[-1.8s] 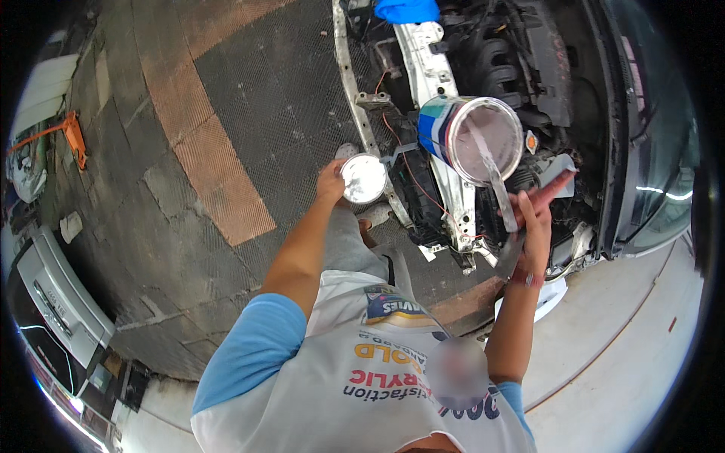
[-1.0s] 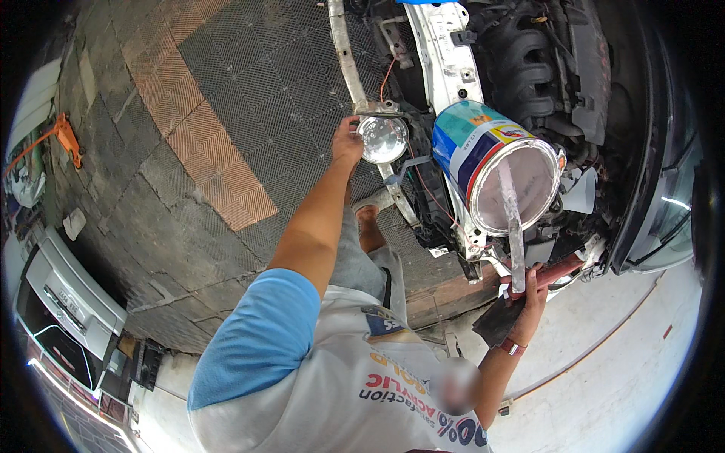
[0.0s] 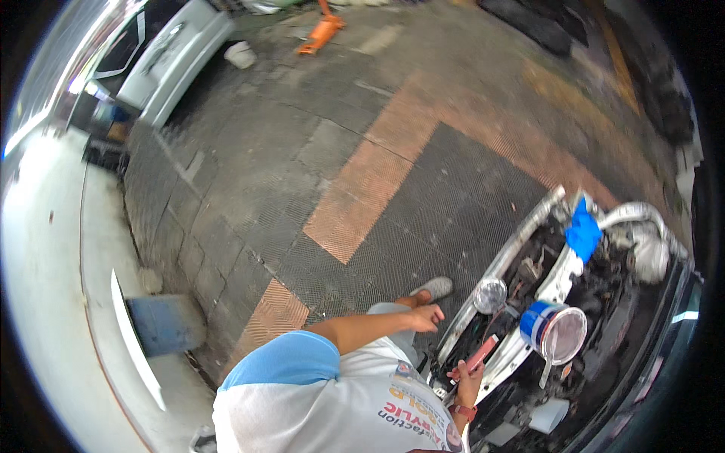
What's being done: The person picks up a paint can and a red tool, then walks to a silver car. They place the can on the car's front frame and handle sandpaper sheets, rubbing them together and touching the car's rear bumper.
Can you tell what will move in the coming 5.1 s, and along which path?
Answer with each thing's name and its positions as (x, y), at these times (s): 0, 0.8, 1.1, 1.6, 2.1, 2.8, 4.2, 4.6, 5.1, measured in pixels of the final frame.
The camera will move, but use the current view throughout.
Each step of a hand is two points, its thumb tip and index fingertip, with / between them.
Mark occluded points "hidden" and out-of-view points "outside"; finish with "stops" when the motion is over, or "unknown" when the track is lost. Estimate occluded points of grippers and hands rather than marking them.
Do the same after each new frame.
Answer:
red hardener tube: (479, 354) (324, 314) (275, 316) (238, 297) (241, 306) (450, 375) hidden hidden hidden
flat metal putty spreader: hidden hidden (321, 313) hidden hidden (288, 332) (240, 327) (194, 307) (180, 288)
flat metal putty spreader: hidden hidden (321, 313) hidden hidden (289, 337) (241, 326) (194, 306) (180, 286)
left hand: (437, 331)/(440, 320) (333, 349)/(340, 332) (283, 347)/(283, 316) (244, 321)/(239, 299) (248, 334)/(242, 301) (283, 330)/(288, 321) (222, 328)/(236, 315) (188, 323)/(178, 302) (179, 302)/(172, 286)
right hand: (460, 361)/(468, 359) (409, 312)/(390, 320) (334, 295)/(329, 300) (242, 299)/(249, 295) (230, 312)/(238, 306) (434, 378)/(452, 379) (241, 318)/(245, 309) (200, 297)/(210, 290) (181, 274)/(187, 276)

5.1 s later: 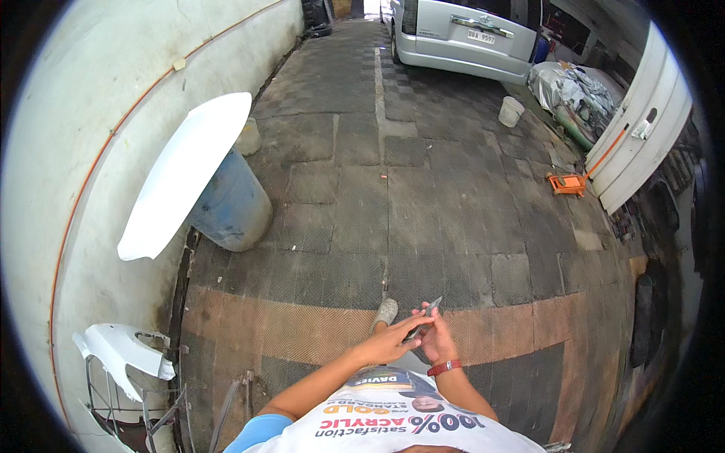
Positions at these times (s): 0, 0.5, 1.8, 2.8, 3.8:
flat metal putty spreader: (421, 319) (379, 191) (328, 81) (332, 54) (317, 33)
flat metal putty spreader: (424, 317) (421, 206) (334, 88) (340, 53) (321, 33)
left hand: (418, 344)/(430, 318) (381, 196)/(375, 187) (326, 78)/(330, 83) (335, 51)/(336, 56) (318, 32)/(318, 34)
right hand: (438, 309)/(424, 304) (434, 197)/(421, 200) (335, 80)/(337, 86) (341, 48)/(346, 49) (323, 29)/(322, 33)

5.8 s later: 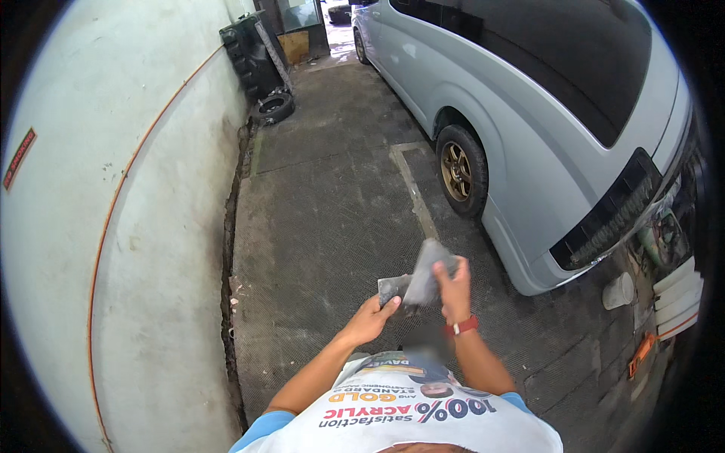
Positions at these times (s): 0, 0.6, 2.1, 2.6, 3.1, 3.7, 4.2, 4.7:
flat metal putty spreader: (393, 290) (386, 273) (386, 303) (395, 289) (390, 266) (392, 298) (392, 293) (395, 292)
flat metal putty spreader: (429, 273) (426, 278) (432, 266) (424, 278) (400, 292) (419, 294) (416, 282) (411, 299)
left hand: (398, 299)/(404, 295) (387, 286)/(388, 269) (380, 296)/(383, 289) (386, 293)/(385, 299) (383, 283)/(389, 278) (402, 305)/(406, 304) (411, 298)/(409, 300) (384, 291)/(406, 280)
right hand: (431, 270)/(439, 263) (435, 274)/(427, 271) (433, 263)/(434, 263) (427, 284)/(421, 269) (423, 284)/(415, 284) (426, 283)/(432, 272) (415, 273)/(427, 260) (415, 284)/(420, 275)

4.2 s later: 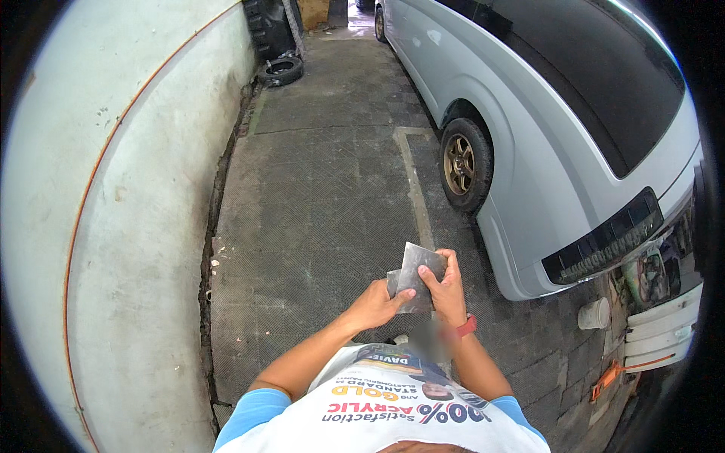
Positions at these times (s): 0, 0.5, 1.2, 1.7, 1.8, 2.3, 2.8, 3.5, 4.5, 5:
flat metal putty spreader: (393, 284) (398, 284) (374, 276) (346, 258) (334, 257) (350, 207) (370, 133) (374, 84) (364, 37) (368, 29)
flat metal putty spreader: (419, 276) (413, 293) (414, 271) (385, 246) (362, 255) (367, 210) (394, 137) (395, 87) (376, 45) (378, 28)
left hand: (414, 293)/(409, 294) (389, 283)/(409, 273) (385, 286)/(388, 278) (357, 267)/(358, 266) (355, 264)/(356, 260) (348, 201)/(363, 208) (373, 136)/(371, 137) (380, 84)/(377, 90) (363, 37)/(363, 39) (369, 27)/(372, 32)
right hand: (420, 267)/(433, 255) (419, 280)/(424, 270) (425, 259)/(434, 252) (384, 238)/(398, 232) (362, 243)/(375, 234) (367, 201)/(373, 197) (398, 130)/(393, 134) (396, 82)/(401, 84) (378, 43)/(375, 46) (378, 25)/(380, 28)

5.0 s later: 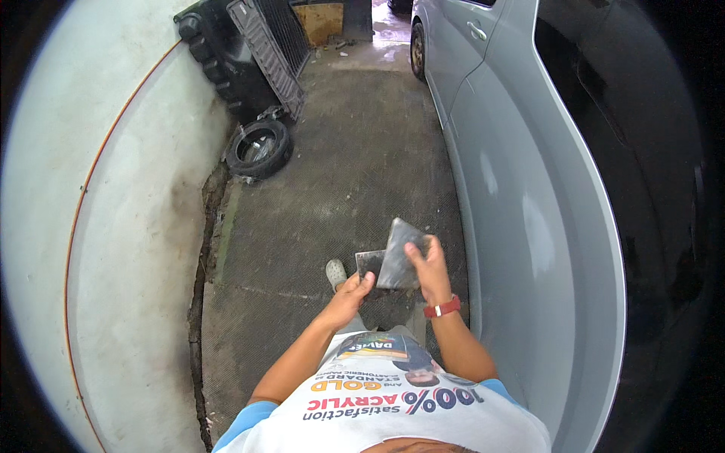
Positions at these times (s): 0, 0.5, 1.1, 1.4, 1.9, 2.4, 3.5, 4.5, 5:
flat metal putty spreader: (369, 267) (368, 157) (341, 98) (349, 69) (354, 47) (344, 19) hidden hidden outside
flat metal putty spreader: (402, 255) (396, 178) (357, 103) (363, 74) (362, 38) (357, 18) (356, 0) outside outside
left hand: (372, 275)/(382, 269) (364, 162)/(370, 156) (351, 96)/(350, 104) (357, 67)/(354, 75) (362, 42)/(361, 50) (345, 18)/(341, 21) outside/(349, 2) outside outside
right hand: (403, 248)/(408, 242) (401, 171)/(395, 175) (363, 93)/(370, 92) (365, 67)/(370, 67) (362, 34)/(368, 34) (356, 17)/(361, 17) outside outside outside

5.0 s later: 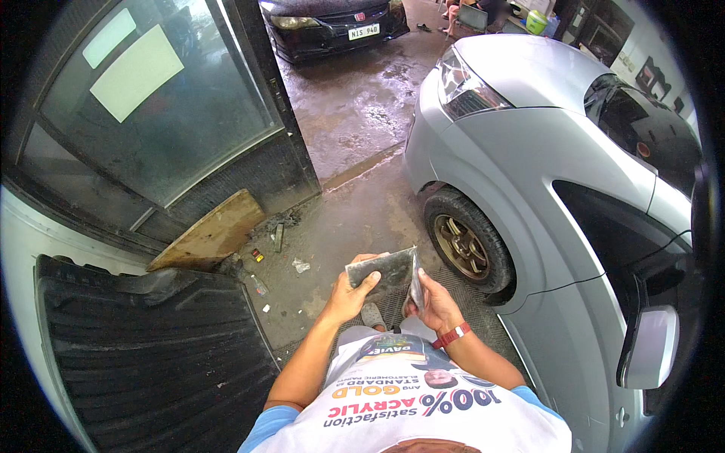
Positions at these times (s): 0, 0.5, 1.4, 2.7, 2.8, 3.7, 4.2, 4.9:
flat metal putty spreader: (381, 273) (379, 264) (370, 268) (378, 257) (379, 257) (384, 261) (379, 260) (374, 263)
flat metal putty spreader: (416, 281) (421, 244) (409, 246) (410, 246) (398, 270) (424, 240) (415, 239) (393, 275)
left hand: (379, 274)/(381, 255) (390, 270)/(387, 263) (387, 275)/(385, 272) (377, 255)/(387, 253) (380, 262)/(384, 243) (392, 274)/(391, 257) (391, 270)/(387, 251) (394, 288)/(390, 282)
right hand: (424, 264)/(414, 269) (412, 249)/(421, 238) (401, 246)/(412, 232) (411, 238)/(415, 229) (400, 258)/(400, 244) (417, 240)/(425, 231) (413, 235)/(423, 224) (396, 262)/(403, 241)

